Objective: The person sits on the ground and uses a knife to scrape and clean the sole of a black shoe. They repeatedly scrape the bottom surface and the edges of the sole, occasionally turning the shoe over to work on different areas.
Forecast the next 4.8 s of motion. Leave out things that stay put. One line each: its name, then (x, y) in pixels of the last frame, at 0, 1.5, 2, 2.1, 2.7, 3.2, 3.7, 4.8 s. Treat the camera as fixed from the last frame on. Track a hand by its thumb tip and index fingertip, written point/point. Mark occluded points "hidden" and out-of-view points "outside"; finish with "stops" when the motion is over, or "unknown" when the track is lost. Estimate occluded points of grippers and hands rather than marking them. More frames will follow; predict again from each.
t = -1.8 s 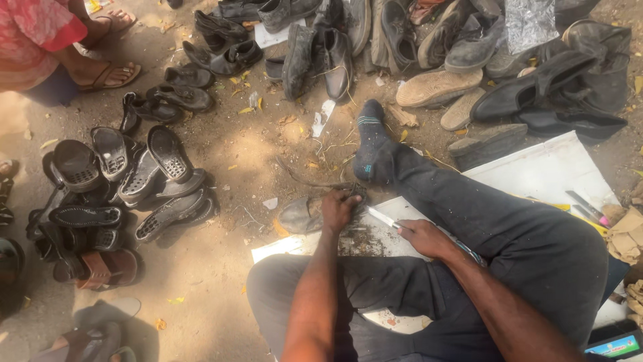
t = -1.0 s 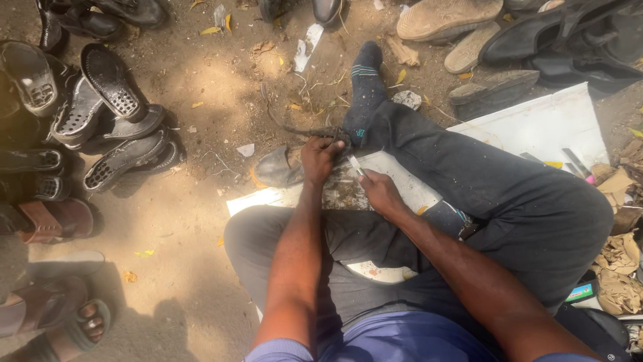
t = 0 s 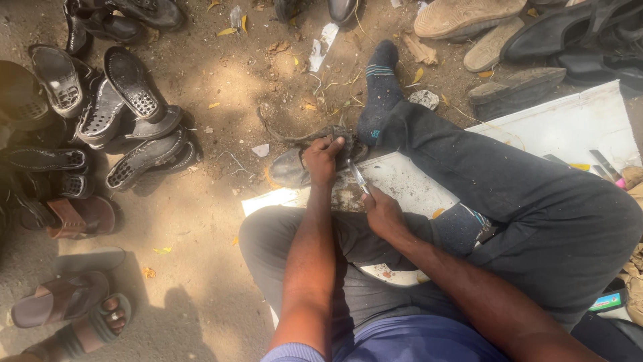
knife: (360, 179) (351, 190) (367, 179) (365, 174) (362, 166) (365, 174) (369, 186) (377, 170)
worn gray-brown shoe: (306, 163) (310, 161) (330, 162) (329, 161) (333, 152) (339, 155) (340, 154) (352, 141)
left hand: (341, 139)/(339, 143) (335, 153)/(333, 149) (341, 160)/(338, 159) (340, 157)/(337, 155) (339, 150)/(336, 150) (338, 148)/(338, 148) (340, 150)/(340, 150) (353, 163)/(341, 149)
right hand: (365, 194)/(366, 194) (352, 198)/(351, 197) (370, 185)/(369, 178) (371, 184)/(370, 178) (368, 178)/(368, 174) (371, 186)/(371, 183) (382, 199)/(378, 200) (386, 181)/(384, 177)

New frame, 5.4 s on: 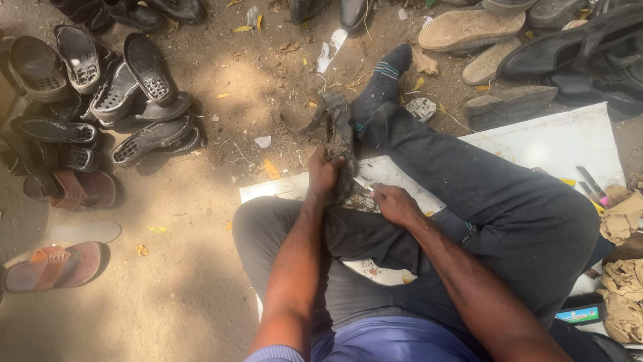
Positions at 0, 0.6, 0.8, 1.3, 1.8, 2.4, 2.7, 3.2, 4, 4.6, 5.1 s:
knife: (365, 186) (362, 206) (363, 204) (344, 185) (336, 165) (336, 171) (350, 199) (358, 187) (402, 158) (376, 135) (367, 137)
worn gray-brown shoe: (339, 139) (341, 131) (344, 130) (307, 144) (315, 147) (306, 148) (287, 146) (596, 126) hidden hidden hidden
dusty tan shoe sole: hidden hidden hidden (348, 154) (348, 154) (348, 154) (348, 154) (348, 154) (344, 153) (327, 175) (106, 39)
left hand: (342, 157)/(338, 150) (350, 144)/(346, 134) (350, 140)/(347, 132) (310, 139)/(310, 146) (325, 170)/(314, 171) (325, 177)/(316, 174) (319, 171)/(309, 176) (540, 275)/(560, 254) (335, 161)/(339, 170) (319, 169)/(332, 174) (166, 13)/(179, 11)
right hand: (371, 190)/(371, 187) (369, 214)/(369, 214) (365, 215)/(366, 216) (341, 203)/(343, 202) (344, 175)/(341, 163) (346, 182)/(344, 173) (356, 209)/(352, 194) (371, 209)/(369, 190) (406, 181)/(411, 160) (384, 158)/(387, 142) (376, 159)/(377, 143)

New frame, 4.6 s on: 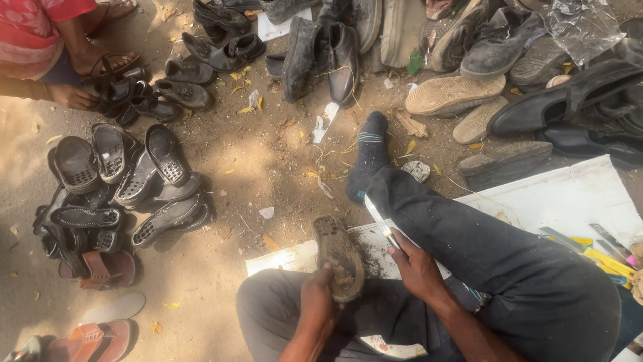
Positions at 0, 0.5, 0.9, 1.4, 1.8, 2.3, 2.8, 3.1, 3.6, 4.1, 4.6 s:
knife: (382, 223) (373, 225) (371, 229) (369, 228) (372, 226) (372, 253) (355, 252) (338, 237) (339, 240) (348, 245) (352, 254)
dusty tan shoe sole: (339, 257) (144, 141) (145, 155) stops
dusty black lace-up shoe: (298, 58) (298, 58) (302, 33) (296, 144) (308, 184) (333, 216) (338, 214) (336, 214) (338, 213) stops
left hand: (326, 263)/(340, 266) (189, 131)/(201, 124) (314, 62)/(287, 54) (316, 162)/(324, 161) (302, 202)/(301, 192) (324, 234)/(324, 223) (329, 240)/(330, 233) (332, 246)/(333, 241) (333, 241)/(333, 239) (333, 240)/(331, 237) (337, 238)/(333, 232)
right hand: (392, 248)/(394, 229) (384, 249)/(384, 230) (382, 249)/(384, 232) (379, 250)/(380, 234) (381, 253)/(383, 234) (384, 285)/(385, 260) (377, 276)/(374, 255) (356, 248)/(356, 240) (353, 262)/(353, 242) (356, 261)/(355, 244) (353, 262)/(352, 252)

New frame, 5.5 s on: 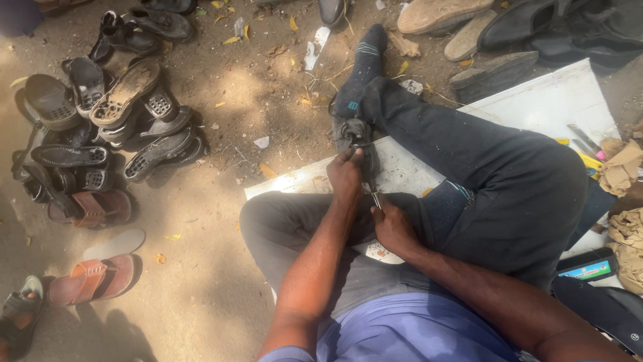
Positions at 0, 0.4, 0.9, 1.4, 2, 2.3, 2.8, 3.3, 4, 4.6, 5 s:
knife: (375, 196) (377, 197) (385, 189) (393, 184) (366, 150) (367, 157) (357, 150) (357, 156) (350, 196) (384, 181) (363, 166)
dusty black lace-up shoe: (356, 144) (362, 143) (367, 147) (345, 143) (306, 147) (304, 147) (300, 145) (301, 148) (305, 142) (330, 160) (330, 151)
left hand: (361, 150)/(359, 149) (366, 148)/(370, 146) (373, 179)/(375, 161) (374, 175)/(375, 169) (348, 140)/(348, 140) (346, 138)/(346, 136) (343, 135)/(341, 134) (338, 132)/(337, 130) (315, 125)/(318, 123) (362, 134)/(350, 131) (344, 151)/(340, 149)
right hand: (374, 209)/(375, 194) (378, 213)/(380, 199) (382, 199)/(380, 197) (391, 195)/(389, 186) (371, 157)/(367, 146) (374, 170)/(372, 163) (360, 162)/(361, 151) (362, 170)/(361, 162) (352, 201)/(349, 193) (391, 193)/(391, 185) (369, 175)/(368, 168)

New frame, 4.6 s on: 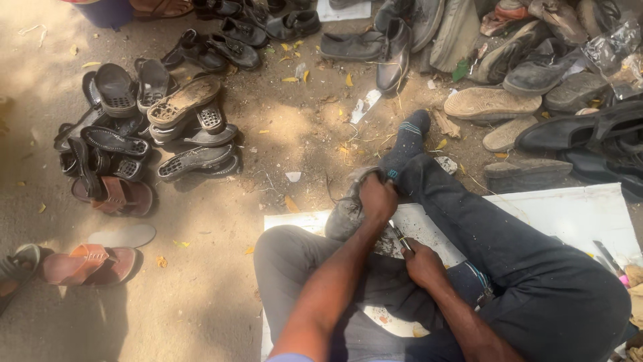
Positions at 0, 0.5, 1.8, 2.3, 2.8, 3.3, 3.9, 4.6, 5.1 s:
knife: (399, 235) (382, 216) (394, 242) (373, 265) (414, 247) (387, 254) (389, 218) (372, 195) (378, 217)
dusty black lace-up shoe: (352, 203) (354, 195) (368, 182) (365, 176) (363, 180) (360, 179) (336, 194) (328, 195) (327, 196)
left hand: (388, 186)/(377, 181) (367, 198)/(363, 195) (383, 201)/(349, 178) (383, 196)/(353, 183) (384, 199)/(363, 192) (372, 197)/(369, 191) (354, 204)/(345, 178) (353, 181)/(348, 185) (348, 181)/(345, 181)
right hand: (403, 248)/(405, 240) (386, 227)/(386, 219) (395, 254)/(397, 245) (380, 278)/(380, 268) (415, 269)/(417, 259) (381, 269)/(389, 258) (392, 236)/(398, 218) (381, 207)/(379, 191) (388, 227)/(380, 212)

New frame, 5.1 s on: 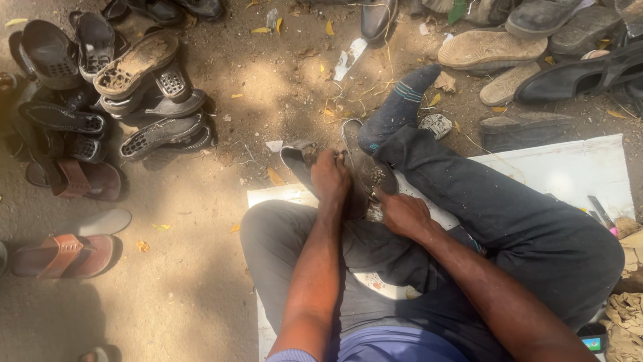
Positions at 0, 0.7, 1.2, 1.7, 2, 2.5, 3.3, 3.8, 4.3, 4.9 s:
knife: (373, 193) (402, 196) (389, 198) (388, 196) (387, 194) (385, 185) (380, 192) (384, 193) (372, 198) (395, 192)
dusty black lace-up shoe: (318, 173) (320, 174) (330, 176) (432, 99) hidden hidden hidden hidden hidden hidden
dark shoe sole with grid heel: (368, 161) (368, 161) (368, 161) (368, 161) (368, 161) (365, 159) (99, 67) (96, 77) (94, 86) (94, 86)
dark brown leather shoe: (378, 19) (378, 19) (378, 19) (378, 19) (378, 19) (378, 19) (378, 19) outside (359, 112) (356, 169)
left hand: (340, 156)/(337, 156) (323, 147)/(312, 147) (356, 160)/(348, 154) (458, 126)/(448, 125) outside (366, 175)/(365, 184) (330, 82)/(319, 79) outside (345, 135)/(328, 130) (331, 152)/(338, 135)
right hand: (384, 204)/(375, 188) (416, 214)/(412, 201) (401, 215)/(401, 199) (402, 216)/(397, 197) (403, 214)/(402, 199) (397, 206)/(397, 188) (390, 205)/(389, 189) (391, 203)/(388, 187) (384, 207)/(379, 192) (405, 211)/(406, 198)

